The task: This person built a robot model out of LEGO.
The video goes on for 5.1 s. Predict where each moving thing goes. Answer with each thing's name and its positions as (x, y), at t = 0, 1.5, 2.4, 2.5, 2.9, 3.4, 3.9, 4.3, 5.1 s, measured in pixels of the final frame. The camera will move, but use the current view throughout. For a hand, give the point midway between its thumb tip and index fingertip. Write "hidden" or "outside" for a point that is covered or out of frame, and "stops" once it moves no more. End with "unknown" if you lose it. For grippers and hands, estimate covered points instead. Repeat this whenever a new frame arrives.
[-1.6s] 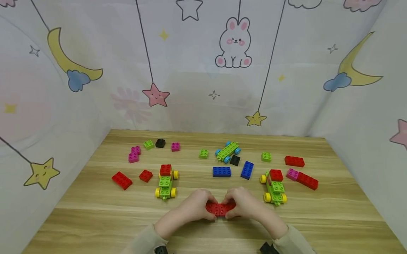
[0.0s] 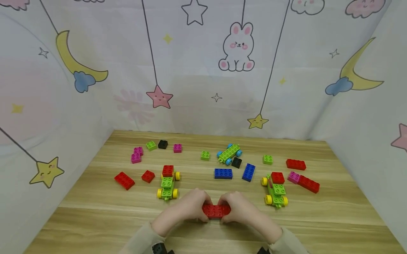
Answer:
long red LEGO beam with blue underside: (217, 211) (222, 202) (226, 200) (226, 200) (226, 199) (226, 198) (228, 195) (230, 189) (228, 189)
green and red LEGO car with yellow wheels: (168, 183) (168, 183) (168, 183) (168, 183) (168, 183) (168, 183) (172, 185) (187, 192) (206, 209)
left hand: (207, 214) (206, 199) (170, 165) (170, 166) (169, 167) (169, 169) (173, 171) (189, 179) (206, 197)
right hand: (216, 214) (214, 204) (218, 200) (218, 200) (218, 199) (218, 197) (218, 194) (219, 188) (218, 189)

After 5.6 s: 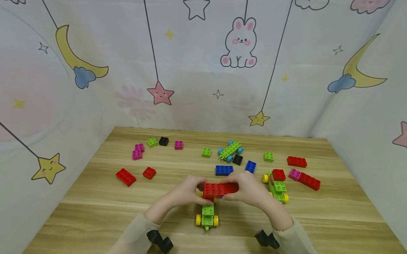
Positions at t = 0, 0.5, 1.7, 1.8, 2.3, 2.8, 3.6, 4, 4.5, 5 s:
right hand: (217, 190) (217, 191) (216, 192) (216, 192) (216, 192) (212, 191) (208, 191) stops

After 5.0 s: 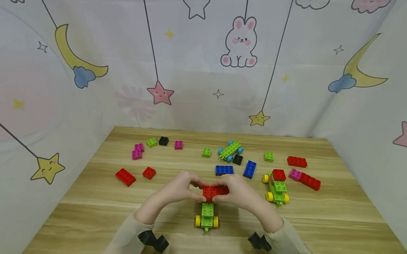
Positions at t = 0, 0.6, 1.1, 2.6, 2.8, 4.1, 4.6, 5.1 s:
long red LEGO beam with blue underside: (225, 191) (226, 193) (227, 193) (227, 192) (227, 192) (221, 184) stops
green and red LEGO car with yellow wheels: (278, 187) (278, 187) (278, 187) (278, 187) (278, 187) (242, 205) (236, 205) (235, 207)
left hand: (205, 192) (204, 191) (208, 186) (233, 194) (232, 194) (225, 185) stops
right hand: (208, 192) (214, 186) (232, 178) (272, 172) (272, 172) (236, 189) (230, 190) (228, 192)

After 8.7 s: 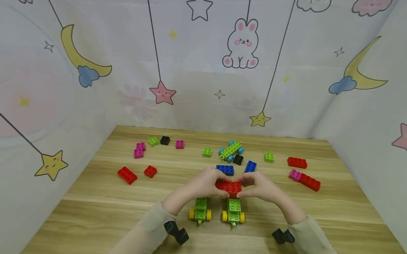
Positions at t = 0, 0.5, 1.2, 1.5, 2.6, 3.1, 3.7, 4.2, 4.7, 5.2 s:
left hand: (227, 188) (227, 188) (215, 187) (212, 188) (197, 172) (175, 158) (155, 149) (149, 136) (158, 134) (162, 136)
right hand: (230, 187) (230, 187) (224, 187) (220, 187) (213, 186) stops

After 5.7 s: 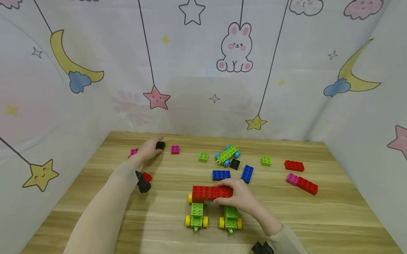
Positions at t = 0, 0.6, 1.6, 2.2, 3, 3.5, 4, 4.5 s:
small black square LEGO brick: (161, 145) (161, 147) (160, 145) (168, 149) (189, 171) (190, 185) (191, 188) (191, 189)
left hand: (161, 143) (162, 146) (162, 145) (170, 149) (192, 171) (192, 186) (193, 190) (193, 189)

